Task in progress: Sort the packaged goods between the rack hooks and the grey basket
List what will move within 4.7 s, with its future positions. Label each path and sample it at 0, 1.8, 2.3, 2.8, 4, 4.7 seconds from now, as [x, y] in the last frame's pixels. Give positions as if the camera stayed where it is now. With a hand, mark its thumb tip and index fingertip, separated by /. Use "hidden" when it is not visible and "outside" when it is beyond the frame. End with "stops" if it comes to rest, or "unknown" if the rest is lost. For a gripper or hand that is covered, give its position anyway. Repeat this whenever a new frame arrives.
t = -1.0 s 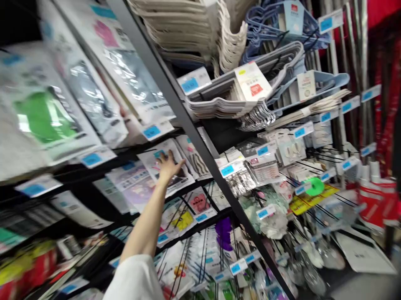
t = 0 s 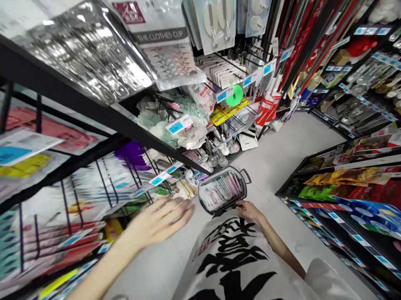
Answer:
white and red mothproof tablet packet: hidden [210, 194] [214, 194] [226, 182] [242, 183] [223, 181]
white and red mothproof tablet packet: hidden hidden [218, 195] [236, 181] [238, 195] [265, 171]
left hand: [180, 210]/[189, 201] [221, 199]/[219, 199] [219, 200]/[218, 202] [234, 190]/[231, 187] [239, 199]/[236, 191] [227, 194]/[224, 186]
right hand: [237, 207]/[234, 204] [246, 219]/[246, 222] [245, 215]/[244, 218] [247, 186]/[244, 192] [250, 200]/[249, 183] [271, 180]/[272, 172]

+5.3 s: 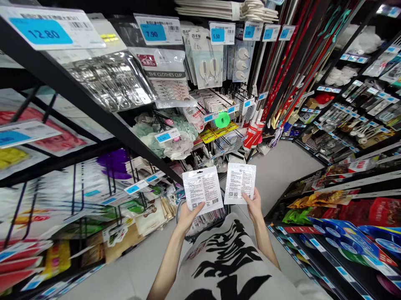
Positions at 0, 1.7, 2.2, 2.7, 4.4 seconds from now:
white and red mothproof tablet packet: [202, 190] [236, 195] [235, 192] [218, 185] [220, 206]
white and red mothproof tablet packet: [240, 183] [225, 176] [230, 176] [240, 179] [236, 180]
left hand: [204, 203]/[203, 196] [225, 202]/[228, 193] [229, 208]/[231, 194] [216, 200]/[212, 189] [213, 195]/[217, 190]
right hand: [243, 193]/[247, 185] [238, 198]/[234, 195] [235, 195]/[237, 192] [241, 192]/[241, 187] [240, 194]/[241, 193]

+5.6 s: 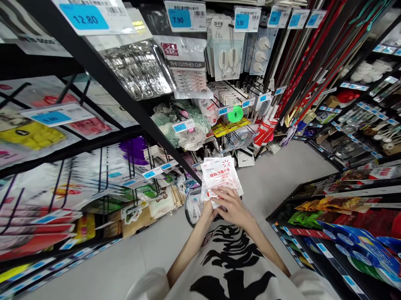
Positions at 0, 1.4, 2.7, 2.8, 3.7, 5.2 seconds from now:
white and red mothproof tablet packet: [216, 171] [214, 184] [218, 183] [219, 181] [247, 187] [247, 188]
white and red mothproof tablet packet: [222, 180] [261, 176] [257, 177] [257, 176] [264, 171] [265, 172]
left hand: [219, 192]/[219, 186] [217, 195]/[211, 187] [221, 196]/[216, 185] [223, 194]/[220, 185] [245, 206]/[257, 204] [244, 207]/[258, 204]
right hand: [216, 206]/[207, 198] [268, 187]/[265, 183] [263, 188]/[260, 183] [263, 188]/[260, 183] [263, 190]/[259, 187] [264, 191]/[259, 190]

